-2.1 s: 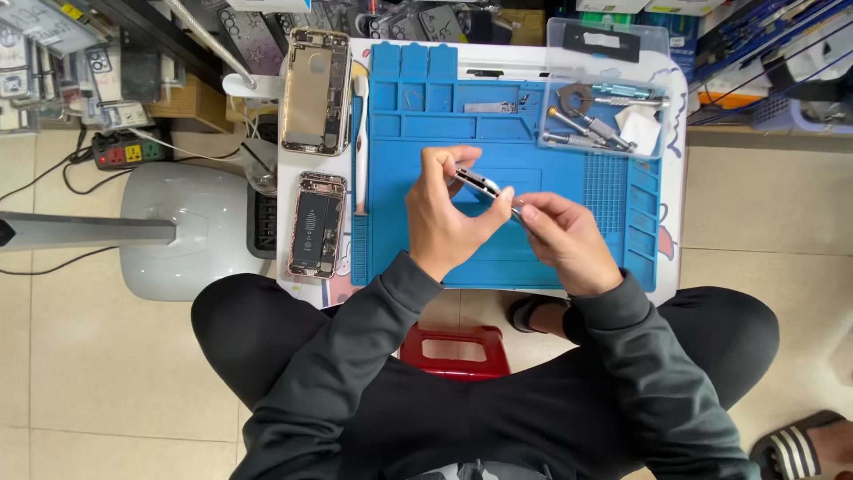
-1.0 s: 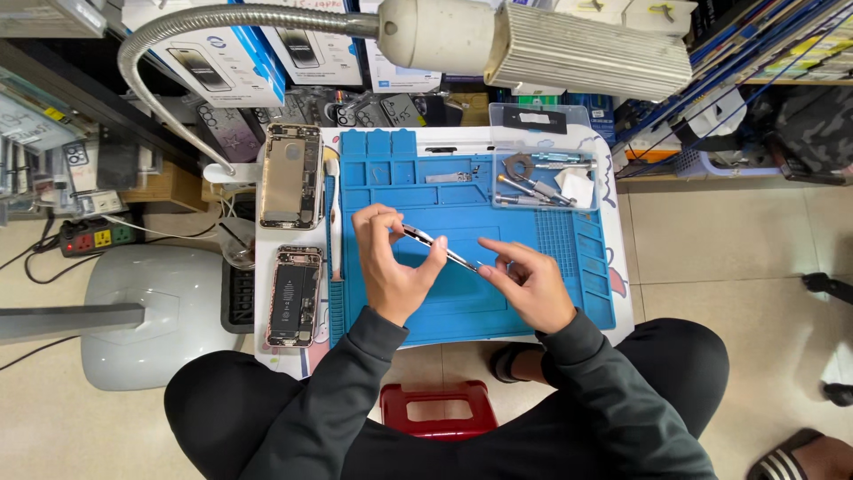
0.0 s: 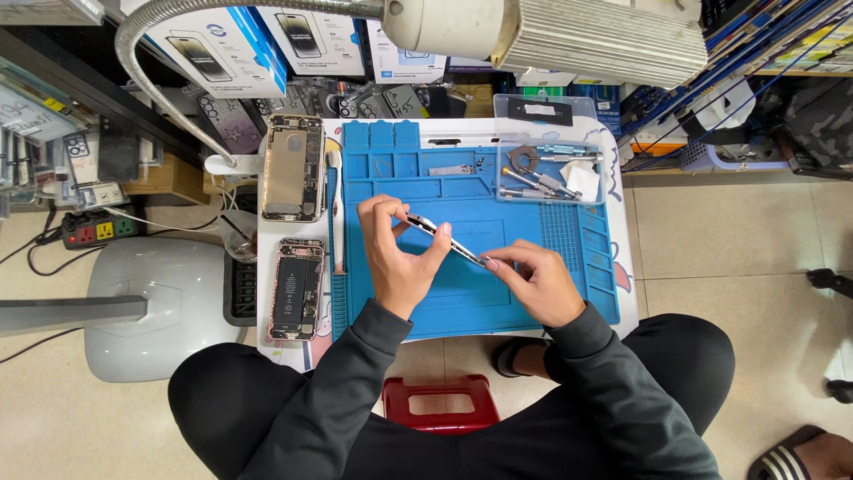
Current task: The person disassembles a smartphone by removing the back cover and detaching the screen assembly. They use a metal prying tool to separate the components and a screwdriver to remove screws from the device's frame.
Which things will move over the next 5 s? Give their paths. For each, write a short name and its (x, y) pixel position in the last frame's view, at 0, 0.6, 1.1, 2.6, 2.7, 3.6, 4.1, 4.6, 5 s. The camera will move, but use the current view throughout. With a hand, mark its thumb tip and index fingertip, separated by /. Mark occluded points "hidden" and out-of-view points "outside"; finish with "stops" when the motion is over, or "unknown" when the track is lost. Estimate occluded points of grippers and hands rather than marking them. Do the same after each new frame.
white smartphone with hinged-open screen: (445, 239) (444, 237) (457, 250) (460, 249) (456, 243) (449, 246) stops
curved metal tweezers: (508, 267) (515, 259) (521, 252) (494, 264) (489, 260) (479, 268) stops
left hand: (447, 222)/(403, 226) (444, 217)/(401, 222) (486, 258)/(440, 226) (465, 259)/(451, 256) (470, 266)/(448, 255) (465, 255)/(436, 236) (453, 237)/(432, 224) (470, 265)/(454, 246) (475, 267)/(450, 242)
right hand: (491, 260)/(481, 255) (489, 259)/(477, 252) (499, 271)/(497, 241) (468, 261)/(475, 260) (466, 259)/(471, 256) (493, 270)/(468, 268) (485, 261)/(471, 244) (485, 270)/(467, 257) (479, 271)/(465, 258)

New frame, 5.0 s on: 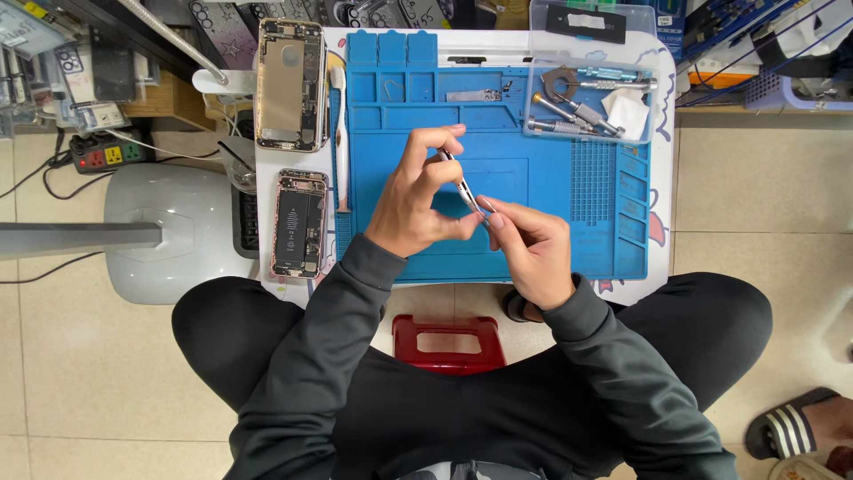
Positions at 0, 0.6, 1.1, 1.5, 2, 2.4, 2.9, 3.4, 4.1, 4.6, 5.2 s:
white smartphone with hinged-open screen: (464, 189) (465, 188) (468, 188) (470, 188) (469, 183) (463, 176) (463, 192) (491, 233) (478, 223) stops
curved metal tweezers: (489, 217) (493, 219) (509, 229) (500, 223) (518, 227) (532, 203) (523, 220) (546, 196) (541, 198) (537, 200) (529, 213)
left hand: (488, 211)/(461, 181) (492, 217)/(464, 181) (496, 221)/(467, 181) (495, 219)/(464, 176) (494, 216)/(468, 176) (488, 210)/(451, 169) (474, 221)/(441, 205) (494, 275)/(495, 272) (499, 289)/(488, 250) (492, 181)/(501, 175) (481, 166)/(496, 165)
right hand: (493, 216)/(479, 200) (493, 214)/(479, 198) (497, 215)/(492, 203) (502, 212)/(485, 204) (501, 207)/(488, 198) (498, 206)/(503, 185) (505, 204)/(494, 204) (533, 187)/(532, 193) (513, 178)/(509, 178) (513, 174)/(511, 172) (503, 175)/(502, 176)

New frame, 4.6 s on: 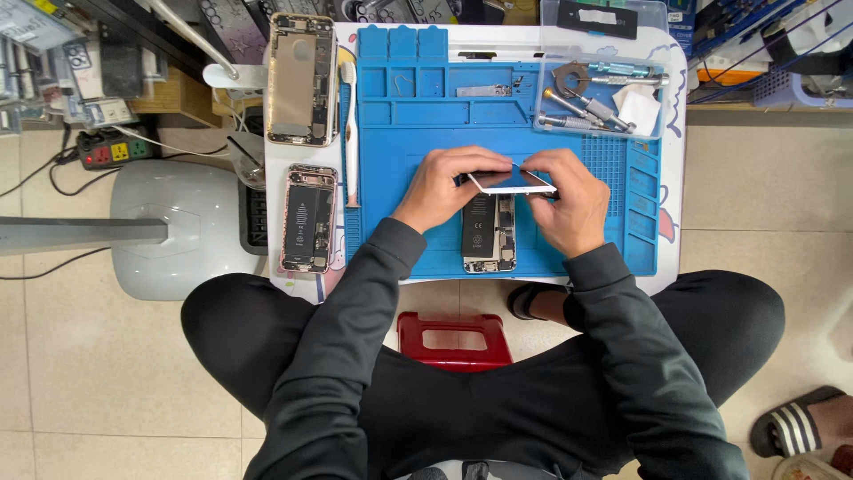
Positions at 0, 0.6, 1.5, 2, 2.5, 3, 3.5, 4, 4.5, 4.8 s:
curved metal tweezers: (548, 196) (542, 211) (488, 237) (488, 234) (526, 212) (570, 187) (578, 191) stops
left hand: (503, 177)/(512, 171) (492, 162)/(507, 161) (483, 169)/(492, 148) (478, 165)/(491, 151) (483, 166)/(485, 153) (483, 173)/(502, 163) (493, 182)/(498, 178) (447, 190)/(499, 182) (473, 179)/(484, 195) (471, 184)/(507, 188)
right hand: (524, 170)/(522, 168) (515, 170)/(514, 172) (456, 249)/(487, 221) (477, 254)/(480, 220) (482, 268)/(470, 199) (570, 185)/(563, 178) (586, 116)/(586, 113) (601, 41)/(614, 8) (599, 43)/(613, 6) (611, 40)/(613, 10)

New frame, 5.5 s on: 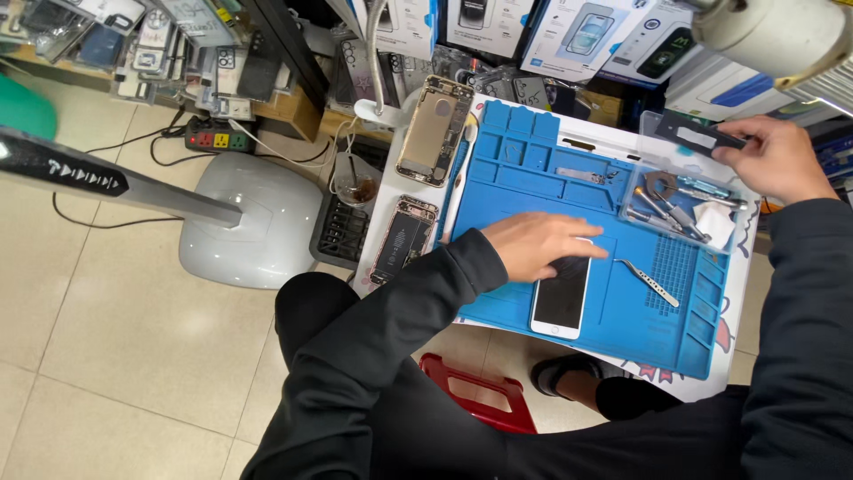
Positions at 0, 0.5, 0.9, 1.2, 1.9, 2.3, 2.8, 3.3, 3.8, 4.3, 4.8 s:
black phone battery with white label: (698, 136) (504, 129) (434, 120) (435, 123) stops
left hand: (547, 275)/(603, 253) (424, 145)/(418, 120) (413, 144)/(414, 128) (413, 145)/(412, 132) (422, 145)/(400, 116) (472, 189)/(469, 162) (547, 313)/(558, 292) (552, 300)/(562, 282) (551, 286)/(566, 265) (553, 300)/(570, 280) (554, 334)/(575, 304)
right hand: (716, 152)/(719, 126) (506, 152)/(511, 148) (439, 139)/(449, 126) (434, 145)/(444, 137) (464, 149)/(474, 122) (548, 447)/(525, 453) (534, 335)/(540, 335) (514, 327)/(513, 323) (518, 446)/(498, 428) outside outside

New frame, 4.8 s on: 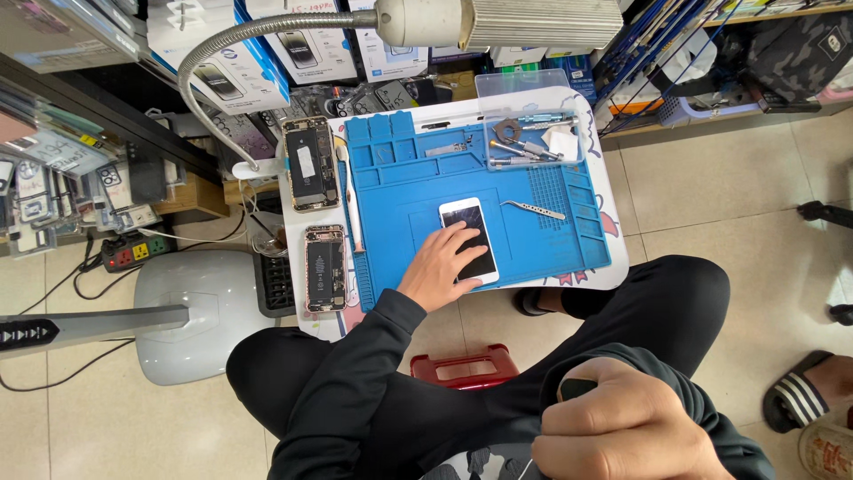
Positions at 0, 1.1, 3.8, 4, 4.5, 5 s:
left hand: (479, 281)/(483, 248) (476, 271)/(485, 258) (481, 278)/(477, 232) (483, 274)/(481, 229) (488, 270)/(486, 237) (476, 204)/(458, 183)
right hand: (531, 431)/outside (472, 413)/(437, 410) (728, 403)/(771, 379) (598, 267)/(598, 271) (494, 236)/(495, 234) (533, 205)/(535, 191)

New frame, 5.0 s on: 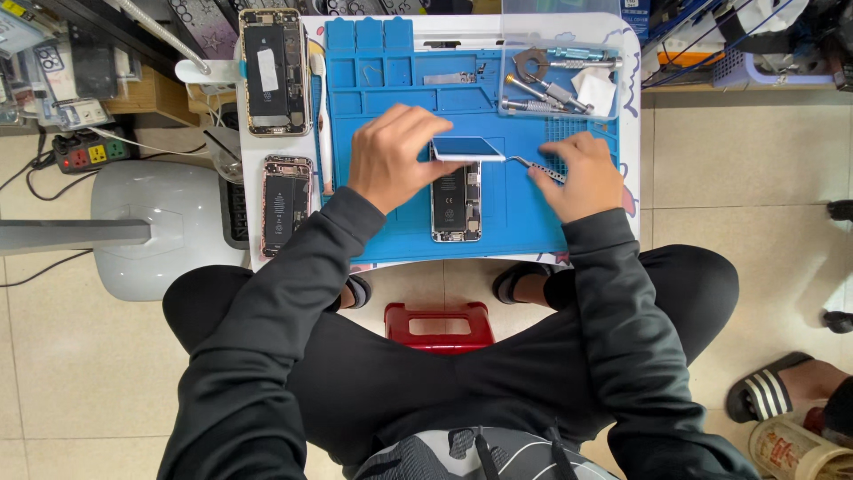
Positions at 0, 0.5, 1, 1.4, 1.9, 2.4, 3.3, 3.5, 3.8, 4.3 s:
curved metal tweezers: (544, 171) (516, 165) (483, 209) (479, 209) (465, 178) (458, 166) (457, 162) (456, 164) (455, 164) (454, 157)
left hand: (467, 160)/(449, 130) (437, 140)/(447, 135) (435, 142)/(448, 138) (437, 138)/(448, 133) stops
right hand: (539, 169)/(545, 152) (517, 171)/(514, 161) (474, 206)/(471, 202) (473, 209)/(472, 199) (459, 178)/(456, 151) (452, 168)/(459, 150) stops

